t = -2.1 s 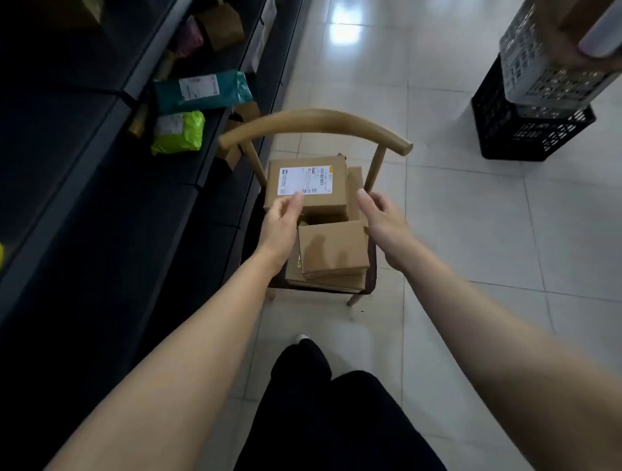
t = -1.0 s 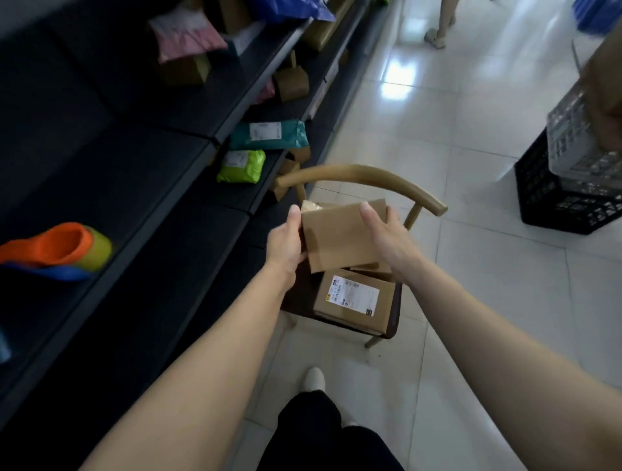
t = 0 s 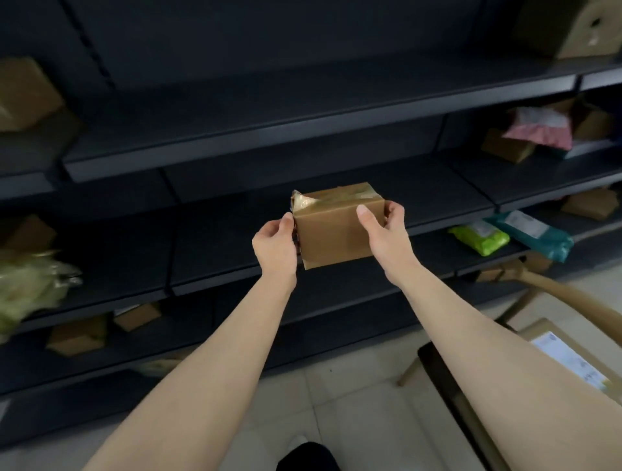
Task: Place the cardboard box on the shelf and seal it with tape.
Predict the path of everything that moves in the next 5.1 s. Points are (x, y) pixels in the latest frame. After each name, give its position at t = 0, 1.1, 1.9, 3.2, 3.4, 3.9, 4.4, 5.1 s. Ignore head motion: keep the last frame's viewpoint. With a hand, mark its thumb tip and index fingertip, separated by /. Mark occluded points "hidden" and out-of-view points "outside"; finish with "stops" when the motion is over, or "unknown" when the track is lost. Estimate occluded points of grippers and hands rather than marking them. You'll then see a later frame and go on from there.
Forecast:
small brown cardboard box: (339, 226) (261, 228) (278, 220) stops
orange and blue tape dispenser: (364, 208) (364, 208) (364, 208) (364, 208) (364, 208) (364, 208) (364, 205) (331, 194)
left hand: (288, 215)/(299, 225) (241, 247)/(219, 237) (266, 224)/(262, 226) (280, 222)/(275, 224) (281, 221)/(272, 222) (289, 218)/(271, 223) (289, 219)/(267, 225) (283, 210)/(245, 223)
right hand: (361, 206)/(379, 200) (268, 212)/(275, 203) (291, 206)/(288, 203) (289, 217)/(285, 204) (290, 216)/(285, 205) (291, 211)/(292, 200) (346, 207)/(357, 196) (339, 199)/(342, 202)

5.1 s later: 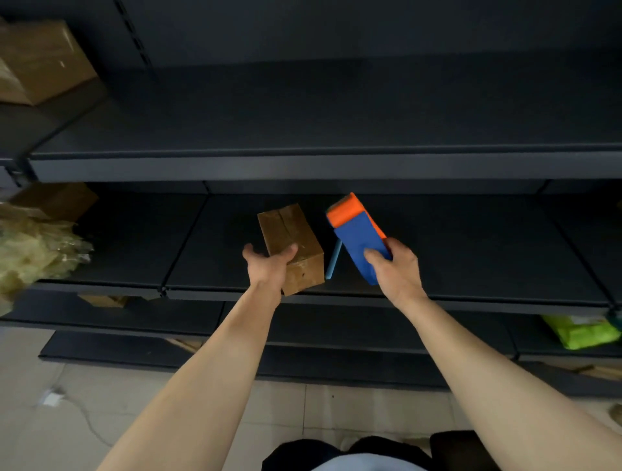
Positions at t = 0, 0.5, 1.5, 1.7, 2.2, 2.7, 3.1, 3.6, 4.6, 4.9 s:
orange and blue tape dispenser: (361, 238) (337, 266) (333, 314) (330, 321) (332, 324) (326, 321) (322, 313) (338, 325) (335, 324) (347, 317)
left hand: (294, 243)/(250, 244) (305, 221)/(310, 230) (294, 214)/(286, 220) (296, 220)/(289, 226) (298, 226)/(294, 226) (294, 224)/(286, 204) (297, 245)/(300, 232) (302, 248)/(300, 229) (305, 263)/(299, 226) (284, 264)/(291, 230)
right hand: (366, 248)/(369, 253) (348, 258)/(347, 274) (323, 313)/(336, 317) (318, 317)/(329, 328) (321, 312)/(336, 324) (315, 305)/(328, 319) (307, 297)/(320, 312) (327, 319)/(346, 330) (318, 303)/(334, 322) (325, 307)/(342, 323)

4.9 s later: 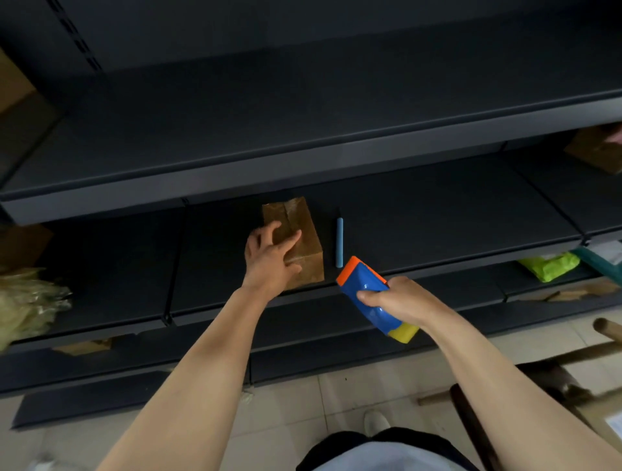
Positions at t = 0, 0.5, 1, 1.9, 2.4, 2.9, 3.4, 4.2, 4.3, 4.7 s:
small brown cardboard box: (294, 242) (300, 243) (298, 249) (290, 260) (290, 261) (290, 261) (290, 261) (296, 259) stops
orange and blue tape dispenser: (376, 299) (357, 283) (361, 270) (351, 265) (350, 261) (383, 245) (387, 253) (376, 260) (375, 260) (423, 273)
left hand: (299, 262)/(298, 226) (291, 252)/(253, 233) (279, 262)/(265, 235) (255, 238)/(248, 231) (304, 234)/(310, 241) (260, 220)/(258, 223) (245, 226)/(244, 234) (262, 213)/(255, 230) (288, 219)/(256, 231) (294, 229)/(247, 222)
right hand: (357, 294)/(376, 306) (354, 296)/(361, 294) (363, 285)/(367, 284) (356, 276)/(355, 278) (363, 277)/(354, 273) (384, 243)/(389, 257) (377, 251)/(393, 261) (367, 259)/(381, 268) (366, 260)/(379, 267) (416, 274)/(424, 285)

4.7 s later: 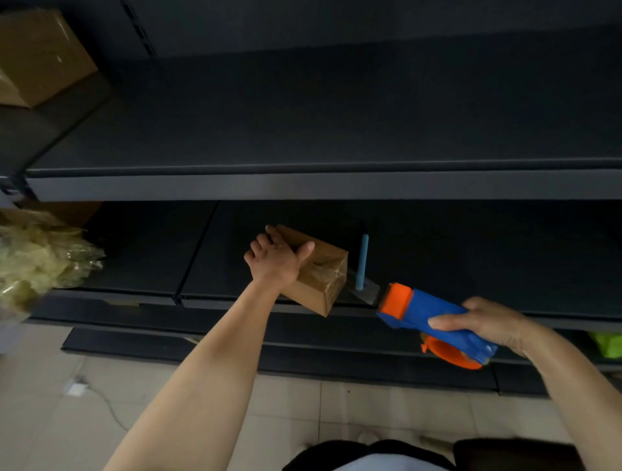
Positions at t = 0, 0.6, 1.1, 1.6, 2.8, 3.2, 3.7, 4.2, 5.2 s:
small brown cardboard box: (306, 271) (304, 271) (296, 264) (277, 262) (272, 256) (273, 267) (282, 270) (287, 269) (277, 264)
orange and blue tape dispenser: (436, 324) (396, 319) (376, 319) (334, 299) (320, 318) (309, 298) (316, 296) (336, 337) (331, 331)
left hand: (309, 240)/(265, 223) (319, 241)/(299, 238) (328, 254)/(316, 251) (262, 224)/(267, 226) (292, 252)/(275, 224) (263, 233)/(262, 234) (276, 235)/(268, 243) (280, 235)/(273, 235) (304, 267)/(287, 249)
right hand: (424, 325)/(436, 336) (375, 311)/(401, 320) (357, 307)/(378, 320) (311, 279)/(336, 300) (304, 302)/(327, 312) (287, 279)/(315, 296) (301, 278)/(323, 300) (318, 315)/(343, 337) (315, 311)/(338, 330)

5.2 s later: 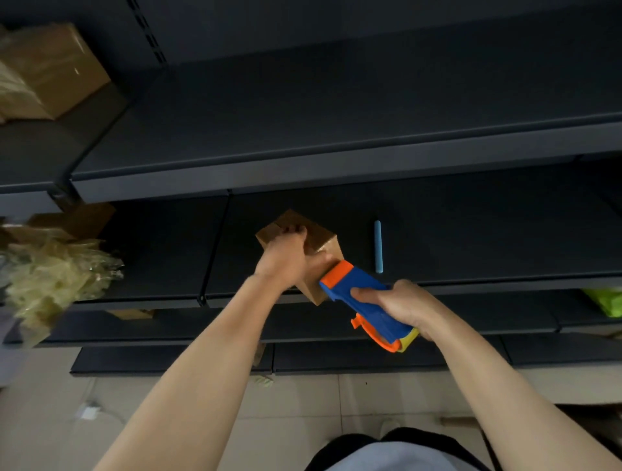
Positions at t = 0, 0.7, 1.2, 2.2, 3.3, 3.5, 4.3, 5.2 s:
small brown cardboard box: (301, 253) (287, 246) (288, 245) (286, 246) (288, 245) (295, 245) (311, 260) (313, 262)
orange and blue tape dispenser: (369, 305) (332, 267) (347, 297) (341, 304) (435, 254) stops
left hand: (331, 252)/(310, 238) (284, 205)/(275, 222) (284, 203)/(273, 206) (308, 237)/(274, 199) (304, 237)/(273, 198) (296, 225)/(271, 207) (281, 238)/(282, 255) (268, 234)/(276, 261)
right hand: (349, 290)/(370, 308) (311, 250)/(334, 276) (325, 281)/(352, 299) (320, 285)/(344, 303) (362, 246)/(399, 237) (308, 246)/(347, 256) (318, 245)/(354, 239) (334, 242)/(350, 241)

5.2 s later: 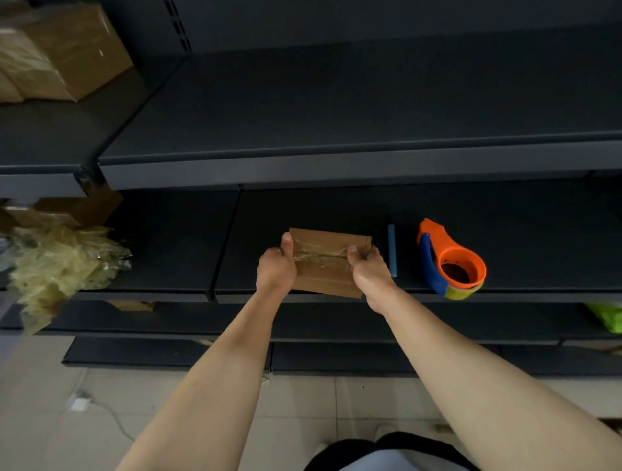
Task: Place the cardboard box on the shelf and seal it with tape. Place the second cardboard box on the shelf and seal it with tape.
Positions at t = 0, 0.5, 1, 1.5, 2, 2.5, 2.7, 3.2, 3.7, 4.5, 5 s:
small brown cardboard box: (328, 262) (328, 264) (325, 276) (321, 264) (321, 257) (317, 263) (304, 283) (235, 348) (159, 131) (210, 56) (144, 41)
left hand: (286, 232)/(291, 260) (283, 235)/(293, 257) (284, 244)/(289, 230) (309, 283)/(295, 252) (328, 296)/(297, 262) (311, 303)/(290, 274) (289, 328)/(266, 286) (207, 429)/(173, 341) (133, 203)/(67, 121) (193, 80)/(173, 56) (148, 12)/outside
right hand: (351, 243)/(365, 244) (357, 248)/(363, 246) (336, 280)/(371, 251) (317, 305)/(368, 240) (331, 291)/(341, 251) (323, 297)/(347, 257) (304, 325)/(335, 276) (242, 423)/(303, 323) (154, 196)/(226, 82) (201, 70)/(248, 45) (194, 26)/outside

